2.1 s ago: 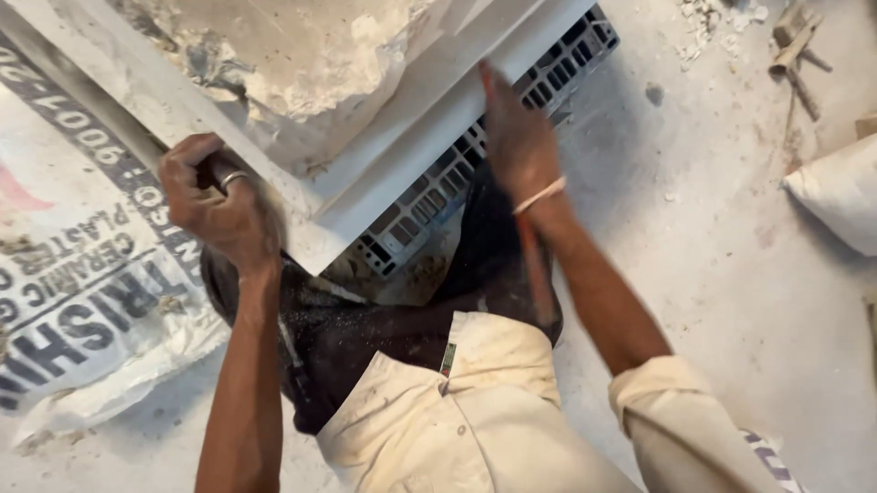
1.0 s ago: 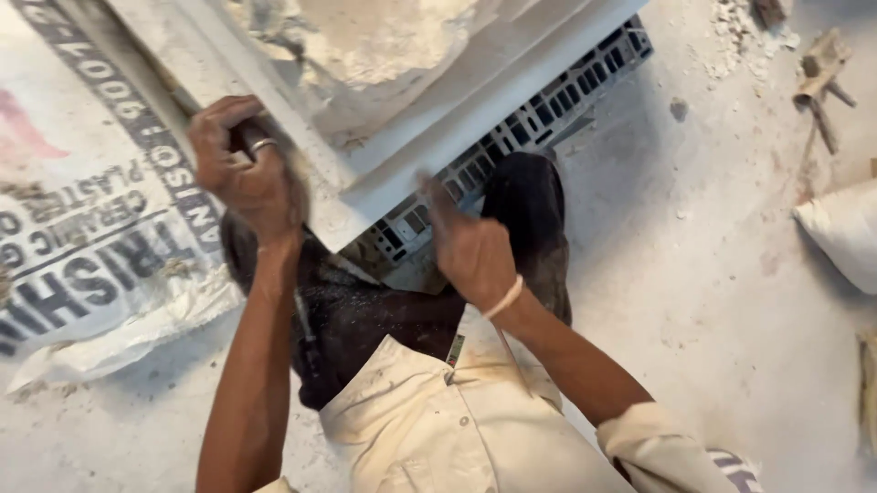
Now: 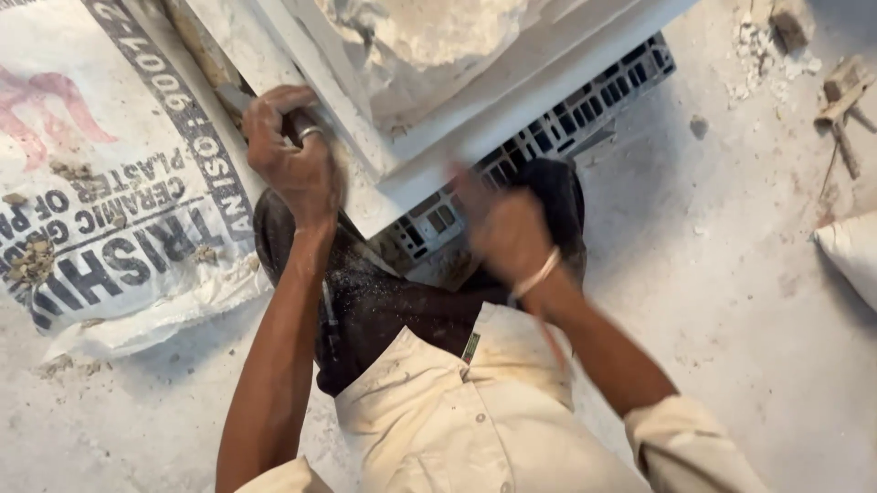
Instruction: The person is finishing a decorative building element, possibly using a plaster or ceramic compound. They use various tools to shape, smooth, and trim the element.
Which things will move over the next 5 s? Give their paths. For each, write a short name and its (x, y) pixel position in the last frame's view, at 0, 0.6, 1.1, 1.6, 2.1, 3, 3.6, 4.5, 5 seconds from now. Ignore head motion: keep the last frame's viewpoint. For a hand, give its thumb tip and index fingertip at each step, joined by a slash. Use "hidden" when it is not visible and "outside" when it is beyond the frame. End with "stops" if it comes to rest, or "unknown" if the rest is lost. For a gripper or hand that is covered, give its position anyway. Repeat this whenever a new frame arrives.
orange hacksaw blade: (515, 274) (546, 220) (593, 181) (641, 184) (584, 229) (503, 270) (550, 223) (437, 289) (480, 276)
left hand: (297, 114)/(309, 99) (297, 104)/(311, 94) (290, 106)/(293, 103) (313, 132)/(327, 113) (318, 134)/(331, 116) (308, 116)/(317, 94) (303, 124)/(313, 105) (306, 97)/(316, 79) (305, 95)/(315, 78)
right hand: (470, 199)/(456, 157) (501, 171)/(474, 138) (557, 129)/(541, 99) (613, 106)/(606, 59) (566, 145)/(564, 102) (460, 214)/(437, 165) (537, 152)/(528, 101) (383, 237)/(376, 198) (455, 190)/(449, 150)

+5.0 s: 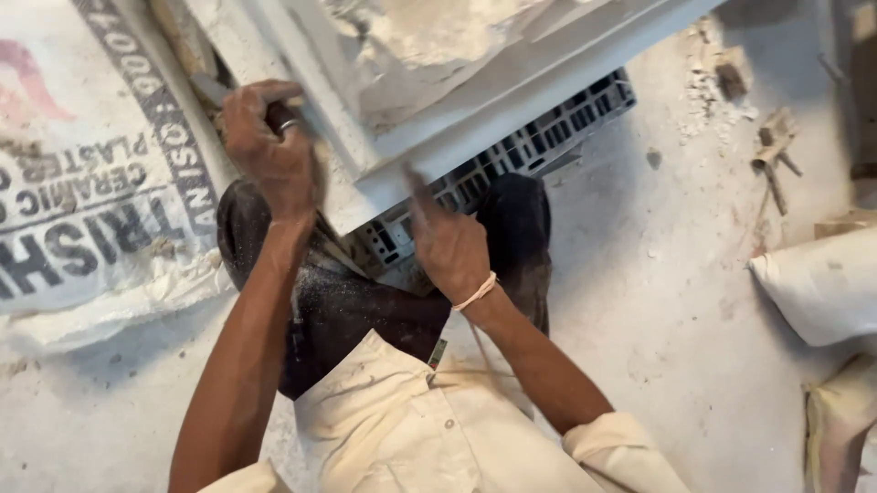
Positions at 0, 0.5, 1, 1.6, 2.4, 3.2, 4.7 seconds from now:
orange hacksaw blade: (458, 283) (463, 280) (500, 256) (462, 276) (564, 197) (469, 280) (437, 291)
left hand: (282, 108)/(293, 91) (274, 130)/(284, 109) (281, 135)/(294, 116) (280, 114)/(291, 98) (268, 132)/(288, 123) (290, 114)/(301, 101) (310, 116)/(312, 100)
right hand: (431, 200)/(425, 161) (426, 207)/(413, 172) (482, 171)/(475, 148) (417, 217)/(413, 188) (563, 121)/(561, 84) (442, 218)/(439, 164) (374, 252)/(356, 213)

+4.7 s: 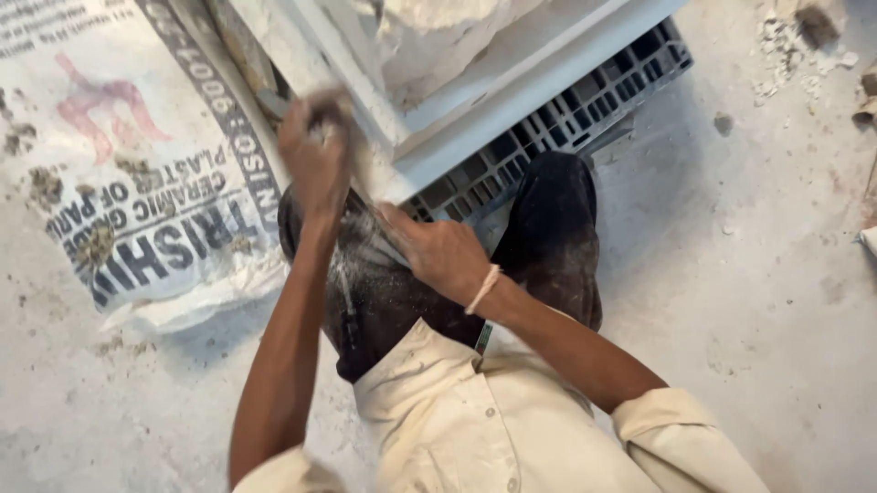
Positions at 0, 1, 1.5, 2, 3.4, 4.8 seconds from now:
orange hacksaw blade: (459, 278) (436, 185) (420, 203) (431, 202) (474, 164) (470, 162)
left hand: (342, 114)/(343, 98) (322, 156)/(318, 153) (328, 165)/(329, 174) (334, 215)/(336, 206) (387, 247)/(402, 232) (373, 220)/(396, 211)
right hand: (400, 239)/(382, 202) (446, 187)/(427, 172) (449, 217)/(433, 205) (465, 202)/(447, 194) (498, 145)/(489, 149) (494, 133)/(488, 141)

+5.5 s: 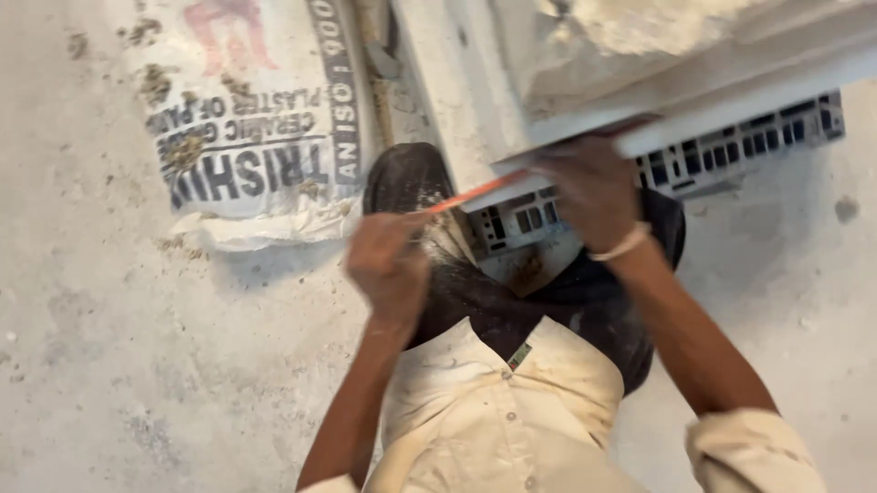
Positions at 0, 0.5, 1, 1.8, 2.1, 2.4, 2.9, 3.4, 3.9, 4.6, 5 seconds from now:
orange hacksaw blade: (528, 173) (501, 176) (484, 177) (582, 195) (577, 169) (605, 212) (604, 253) (513, 293) (514, 280) (562, 234) (557, 255)
left hand: (413, 234)/(427, 216) (387, 213)/(390, 215) (387, 225)/(385, 223) (474, 241)/(479, 244) (453, 239)/(472, 226) (505, 223)/(523, 218) (399, 85)/(412, 83) (383, 22)/(388, 15) (373, 26)/(372, 5) (377, 14)/(371, 4) (356, 28)/(365, 26)
right hand: (557, 163)/(538, 161) (525, 171)/(501, 163) (523, 180)/(495, 170) (604, 177)/(593, 175) (614, 164)/(593, 159) (613, 216)/(596, 213) (599, 165)/(616, 121) (500, 210)/(508, 159) (509, 199)/(514, 149) (537, 175)/(555, 123) (537, 211)/(523, 153)

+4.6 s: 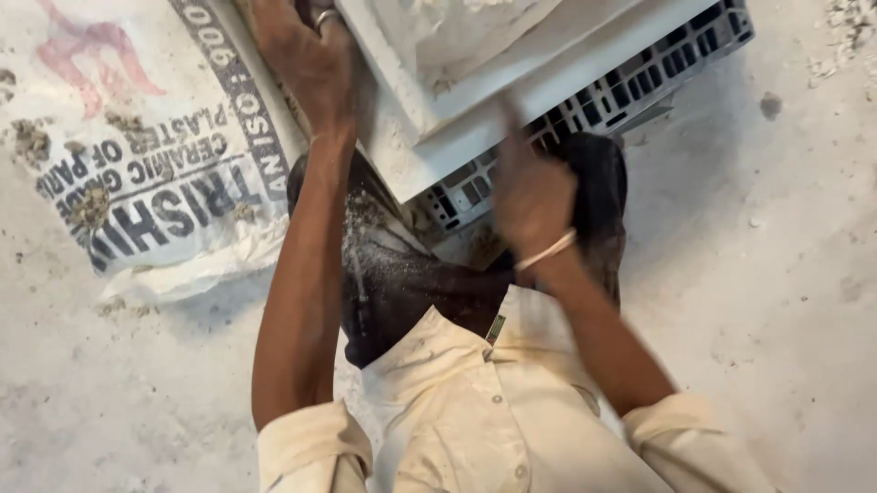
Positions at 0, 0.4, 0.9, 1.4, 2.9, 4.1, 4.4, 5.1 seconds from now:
orange hacksaw blade: (534, 212) (533, 234) (579, 209) (636, 161) (630, 193) (628, 179) (487, 266) (554, 211)
left hand: (316, 26)/(308, 16) (297, 43)/(305, 39) (289, 17)/(278, 6) (273, 40)/(270, 51) (297, 69)/(313, 71) (306, 41)/(315, 33) (313, 41)/(318, 40) (305, 48)/(309, 46)
right hand: (501, 160)/(509, 106) (506, 195)/(483, 141) (562, 159)/(576, 112) (675, 55)/(681, 24) (628, 111)/(632, 79) (618, 101)/(625, 64) (474, 204)/(467, 162) (526, 173)/(491, 131)

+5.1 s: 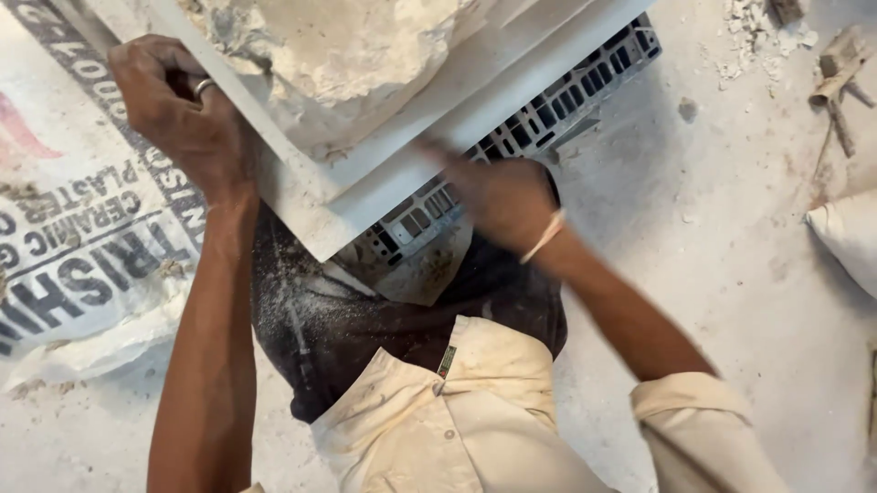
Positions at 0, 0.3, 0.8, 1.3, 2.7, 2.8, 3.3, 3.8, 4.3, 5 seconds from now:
orange hacksaw blade: (500, 219) (548, 183) (607, 144) (617, 156) (556, 221) (611, 150) (589, 181) (575, 197) (585, 183) (628, 121)
left hand: (189, 63)/(191, 63) (190, 65)/(194, 65) (186, 70)/(189, 68) (153, 63)/(182, 94) (209, 120)/(89, 82) (202, 120)/(100, 90) (218, 129)/(119, 99) unknown
right hand: (467, 179)/(422, 138) (505, 134)/(469, 101) (555, 98)/(529, 67) (564, 99)/(523, 71) (548, 119)/(552, 68) (609, 70)/(613, 33) (563, 106)/(556, 62) (566, 97)/(567, 48) (601, 70)/(605, 34) (635, 19)/outside

